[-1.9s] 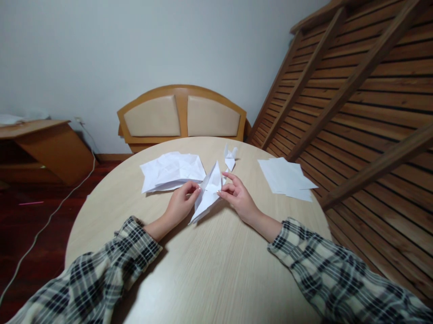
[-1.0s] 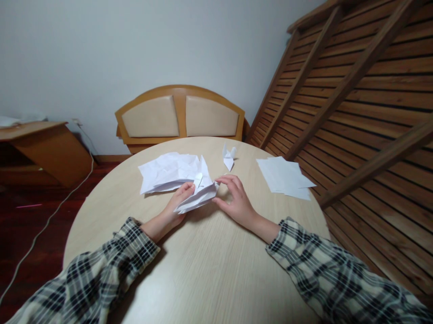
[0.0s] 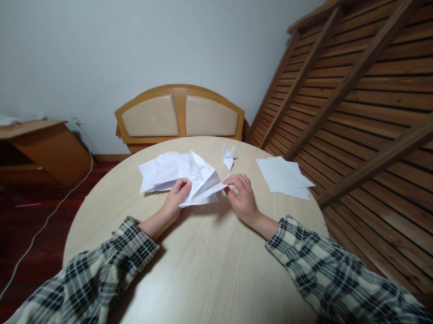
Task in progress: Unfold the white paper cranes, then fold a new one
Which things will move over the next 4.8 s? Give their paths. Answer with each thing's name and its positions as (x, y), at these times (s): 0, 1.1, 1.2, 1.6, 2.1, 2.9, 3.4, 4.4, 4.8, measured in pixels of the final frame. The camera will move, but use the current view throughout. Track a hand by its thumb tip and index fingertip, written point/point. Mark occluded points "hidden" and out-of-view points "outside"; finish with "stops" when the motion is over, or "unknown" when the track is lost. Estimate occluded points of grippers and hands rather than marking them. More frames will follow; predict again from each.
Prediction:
white origami crane paper: (202, 183) (205, 180) (207, 177) (212, 180) (213, 182) (206, 182) (206, 183) (202, 176) (205, 175)
left hand: (194, 183)/(190, 186) (195, 186)/(193, 186) (195, 187)/(192, 185) (198, 193)/(196, 190) (195, 194)/(196, 192) (184, 182)/(184, 182) (184, 179)/(183, 181) (179, 176)/(178, 177) (177, 174)/(177, 176)
right hand: (226, 185)/(223, 187) (229, 180)/(226, 183) (231, 178)/(228, 181) (233, 177)/(231, 183) (228, 177)/(228, 183) (217, 191)/(225, 175) (223, 189)/(226, 170) (225, 184)/(227, 180) (230, 176)/(232, 180)

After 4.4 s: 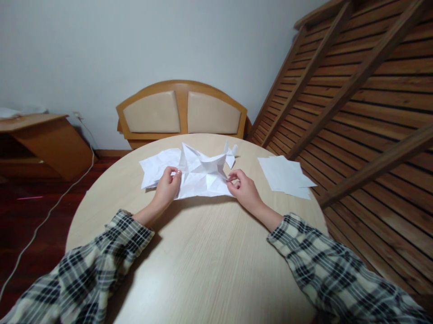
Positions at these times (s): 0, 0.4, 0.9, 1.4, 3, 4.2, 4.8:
white origami crane paper: (204, 174) (206, 172) (207, 169) (216, 167) (209, 201) (212, 206) (211, 208)
left hand: (180, 172)/(180, 173) (179, 171)/(178, 172) (178, 172)/(178, 173) (196, 184)/(197, 186) (193, 180)/(193, 184) (187, 178)/(187, 180) (189, 178)/(192, 180)
right hand: (226, 182)/(228, 178) (231, 174)/(233, 178) (234, 170)/(231, 173) (240, 166)/(237, 169) (230, 176)/(226, 175) (230, 177)/(227, 179) (229, 177)/(221, 181)

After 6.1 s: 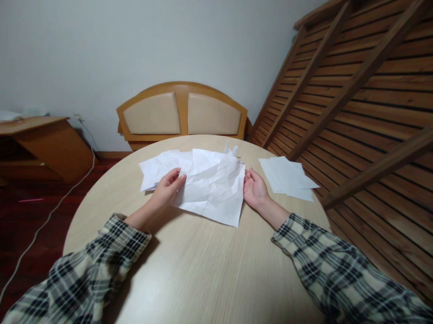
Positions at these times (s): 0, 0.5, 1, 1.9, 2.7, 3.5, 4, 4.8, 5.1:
white origami crane paper: (210, 185) (172, 167) (172, 169) (170, 167) stops
white paper crane: (232, 152) (232, 152) (232, 152) (231, 156) (230, 154) (217, 164) (211, 173) (193, 167) (195, 169)
left hand: (187, 176)/(187, 175) (149, 169)/(136, 156) (183, 187)/(182, 178) (194, 187)/(206, 181) (204, 185)/(216, 181) (205, 177)/(208, 164) (210, 181)/(205, 170) (201, 170)/(199, 158) (198, 167)/(202, 170)
right hand: (248, 168)/(242, 168) (249, 169)/(240, 169) (249, 168)/(240, 170) (229, 168)/(231, 161) (235, 164)/(232, 165) (229, 163)/(229, 161) (223, 168)/(222, 165) (197, 177)/(197, 173) (199, 172)/(198, 169)

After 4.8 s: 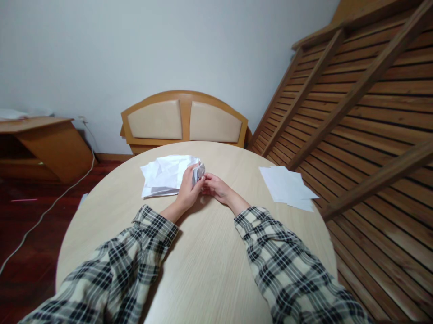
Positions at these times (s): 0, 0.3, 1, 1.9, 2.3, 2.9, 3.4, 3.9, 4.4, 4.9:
white paper crane: (198, 175) (200, 176) (205, 183) (202, 183) stops
left hand: (203, 177)/(201, 165) (200, 174)/(204, 176) (205, 179)/(204, 185) (198, 178)/(199, 178) (204, 178)/(199, 179) (202, 175)/(199, 179) (201, 177)/(198, 177) (201, 181)/(199, 172) (200, 177)/(202, 176) (199, 177)/(201, 177)
right hand: (198, 183)/(199, 179) (201, 179)/(200, 175) (203, 175)/(204, 177) stops

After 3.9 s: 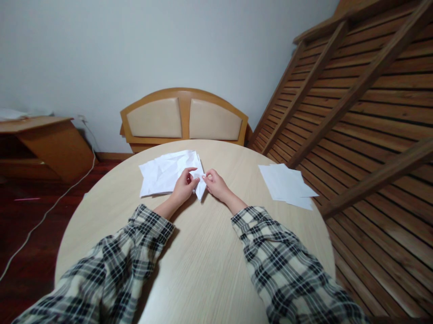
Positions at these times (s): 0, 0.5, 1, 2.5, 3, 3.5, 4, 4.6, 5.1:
white paper crane: (200, 184) (201, 183) (200, 184) (204, 184) (208, 179) (199, 172) (202, 185) (204, 187) (203, 183)
left hand: (199, 179)/(197, 170) (198, 175)/(200, 174) (197, 176)/(199, 175) (205, 182)/(201, 165) (203, 182)/(203, 181) (197, 173)/(194, 174) (202, 181)/(202, 182) (207, 187)/(207, 184) (204, 182)/(203, 182)
right hand: (200, 176)/(205, 177) (204, 172)/(206, 177) (202, 175)/(204, 177) (205, 175)/(210, 167) (206, 174)/(207, 176) (207, 169)/(205, 175) (208, 170)/(212, 170) (211, 168)/(213, 172) (215, 162)/(209, 175)

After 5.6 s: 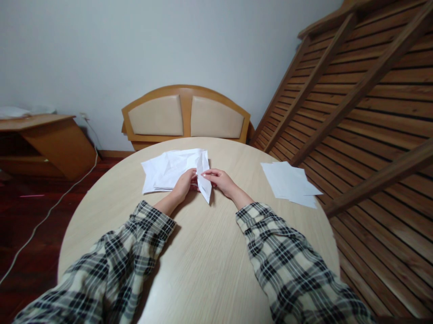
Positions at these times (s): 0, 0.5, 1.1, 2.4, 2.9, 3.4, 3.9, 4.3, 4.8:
left hand: (199, 172)/(201, 174) (201, 175)/(200, 168) (201, 175)/(197, 168) (201, 174)/(198, 172) (201, 173)/(196, 167) (202, 177)/(196, 172) (207, 181)/(204, 174) (202, 176)/(199, 172) (196, 175)/(201, 174)
right hand: (203, 177)/(202, 175) (207, 173)/(207, 168) (207, 175)/(211, 169) (204, 176)/(206, 174) (206, 173)/(210, 166) (208, 173)/(214, 167) (208, 172)/(213, 171) stops

